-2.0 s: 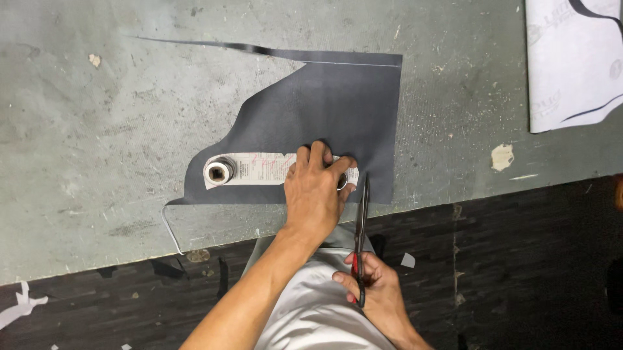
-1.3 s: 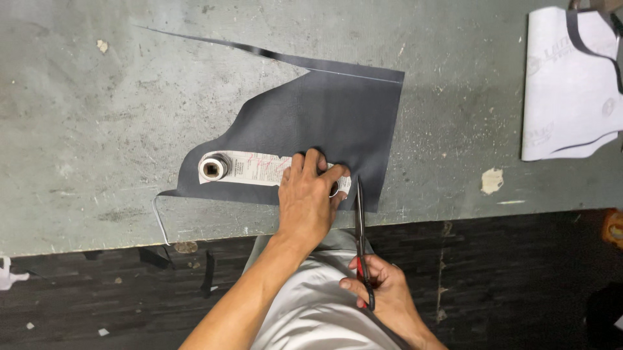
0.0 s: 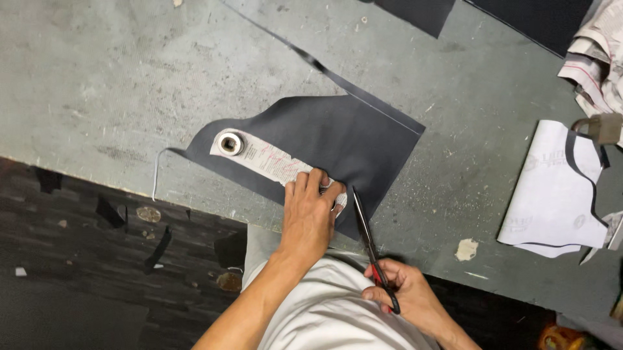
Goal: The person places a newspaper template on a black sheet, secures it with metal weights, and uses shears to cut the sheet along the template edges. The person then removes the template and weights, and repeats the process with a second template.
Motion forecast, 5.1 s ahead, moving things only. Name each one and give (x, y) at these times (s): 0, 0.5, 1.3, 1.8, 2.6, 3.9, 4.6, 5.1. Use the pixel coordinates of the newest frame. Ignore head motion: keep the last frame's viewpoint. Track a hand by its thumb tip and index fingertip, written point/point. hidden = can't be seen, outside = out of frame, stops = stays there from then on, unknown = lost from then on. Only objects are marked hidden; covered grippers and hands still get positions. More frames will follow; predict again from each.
shears with red and black handles: (371, 251) (382, 234) (403, 212) (399, 198) (384, 183) (359, 163) (349, 159) (345, 162)
left hand: (336, 209)/(343, 189) (337, 205)/(335, 176) (340, 201)/(316, 170) (342, 201)/(320, 176) (339, 201)/(317, 175) (336, 199)/(316, 173) (295, 184)/(266, 172) (263, 152)/(217, 121)
right hand: (363, 295)/(365, 280) (384, 280)/(385, 263) (413, 253)/(411, 234) (413, 240)/(410, 221) (396, 222)/(394, 204) (370, 204)/(373, 187) (365, 199)/(365, 181) (359, 204)/(361, 186)

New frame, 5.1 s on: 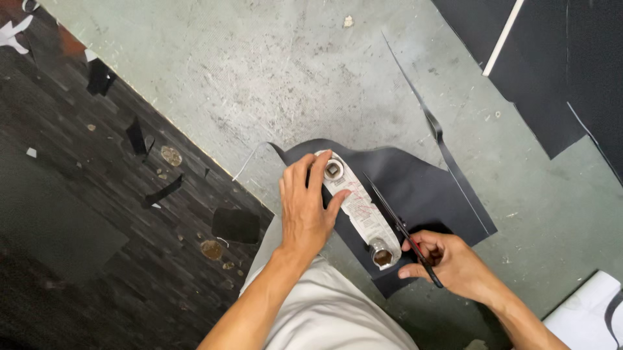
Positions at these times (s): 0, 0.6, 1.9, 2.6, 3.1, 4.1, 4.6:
shears with red and black handles: (401, 228) (404, 223) (415, 198) (422, 181) (431, 164) (424, 128) (423, 111)
right hand: (402, 274)/(406, 256) (405, 266)/(410, 249) (419, 240)/(424, 220) (433, 219)/(435, 200) (454, 201)/(452, 183) (465, 152)/(451, 134) (469, 128)/(446, 115)

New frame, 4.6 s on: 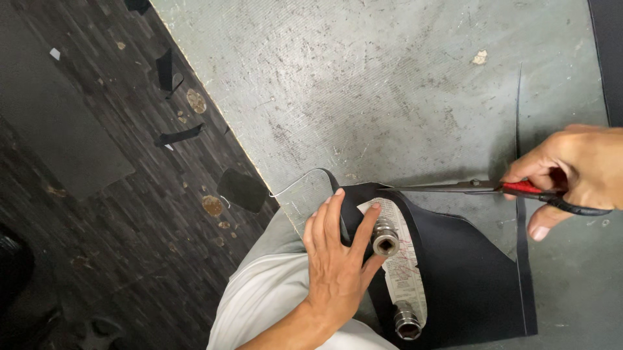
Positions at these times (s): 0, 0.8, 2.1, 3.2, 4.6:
shears with red and black handles: (489, 188) (474, 171) (437, 179) (561, 284) (443, 286)
black sheet with thin trailing edge: (467, 282) (467, 282) (467, 282) (492, 303) outside
black collar-shaped piece: hidden hidden hidden (382, 282) (347, 260)
newspaper template: (401, 265) (401, 265) (401, 265) (401, 265) (365, 252)
metal socket weight: (386, 241) (386, 241) (386, 241) (386, 241) (330, 234)
metal socket weight: (407, 324) (407, 324) (407, 324) (407, 324) (388, 296)
left hand: (381, 255)/(376, 207) (382, 257)/(377, 210) (382, 260)/(372, 214) (336, 201)/(339, 177) (339, 212)/(342, 203)
right hand: (535, 236)/(509, 201) (531, 209)/(500, 176) (488, 217)/(470, 182) (521, 291)/(545, 300) (409, 290)/(431, 293)

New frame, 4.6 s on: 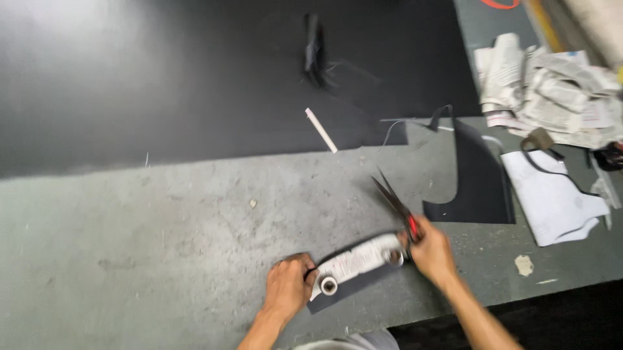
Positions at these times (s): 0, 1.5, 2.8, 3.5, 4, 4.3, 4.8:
shears with red and black handles: (403, 211) (408, 344) (424, 332) (450, 278) (444, 254) (444, 259) (456, 264)
black collar-shaped piece: (358, 278) (337, 253) stops
newspaper template: (355, 262) (331, 269) stops
metal socket weight: (328, 285) hidden (379, 282) (379, 282) (374, 277) stops
metal socket weight: (393, 257) (300, 259) (300, 259) (300, 259) (297, 249) (298, 251) (302, 251)
left hand: (315, 272)/(310, 268) (397, 286)/(404, 263) (394, 285)/(403, 263) (362, 286)/(350, 270) (286, 250)/(277, 251) (284, 250)/(278, 253) (283, 257)/(275, 265)
right hand: (401, 236)/(408, 221) outside outside/(412, 343) (466, 316)/(466, 302) (462, 286)/(458, 270) (461, 288)/(455, 272) (487, 292)/(471, 277)

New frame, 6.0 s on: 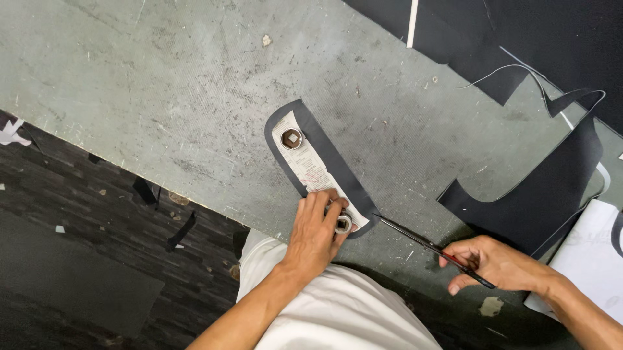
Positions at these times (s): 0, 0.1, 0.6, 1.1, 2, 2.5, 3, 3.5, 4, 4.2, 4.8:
shears with red and black handles: (433, 249) (433, 250) (424, 255) (414, 255) (400, 250) (394, 246) (388, 239) (380, 233) (377, 228) stops
left hand: (350, 229)/(346, 203) (350, 229)/(347, 203) (348, 231)/(346, 203) (350, 229)/(346, 203) (345, 233)/(347, 207) (343, 234)/(347, 209) (346, 234)/(347, 209) (346, 235)/(346, 211) (345, 235)/(347, 210) (354, 245)/(346, 211) (308, 172)/(302, 123)
right hand: (448, 292)/(440, 271) (448, 293)/(439, 273) (434, 298)/(431, 278) (420, 299)/(420, 281) (399, 293)/(404, 275) (390, 289)/(396, 269) (382, 281)/(388, 263) (372, 276)/(380, 258) (368, 265)/(375, 249) (371, 266)/(378, 250) (373, 265)/(378, 248)

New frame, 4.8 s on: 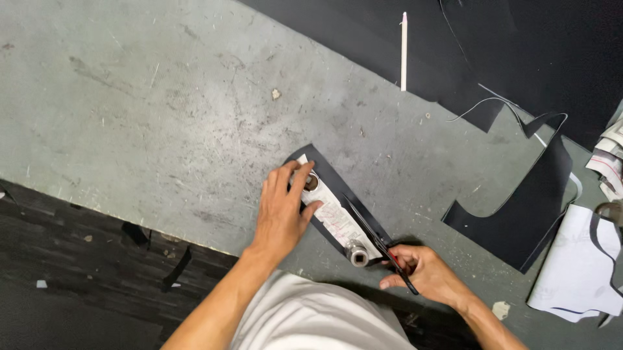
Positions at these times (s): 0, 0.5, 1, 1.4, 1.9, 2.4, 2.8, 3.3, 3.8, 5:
shears with red and black handles: (382, 245) (382, 240) (380, 234) (379, 231) (370, 226) (364, 224) (355, 221) (346, 215) (336, 208) (449, 273)
narrow black offcut strip: hidden hidden hidden hidden hidden hidden hidden (342, 180) (342, 180) (461, 278)
left hand: (319, 206)/(312, 163) (318, 202)/(307, 163) (319, 201)/(306, 159) (319, 201)/(306, 159) (320, 201)/(306, 158) (320, 201)/(305, 158) (317, 202)/(304, 157) (316, 201)/(303, 155) (316, 198)/(301, 154) (433, 305)/(438, 300)
right hand: (383, 285)/(385, 267) (382, 280)/(385, 262) (379, 276)/(385, 258) (375, 272)/(381, 257) (366, 265)/(373, 253) (358, 262)/(366, 250) (346, 259)/(354, 249) (334, 253)/(342, 243) (324, 245)/(332, 236) (432, 284)/(444, 274)

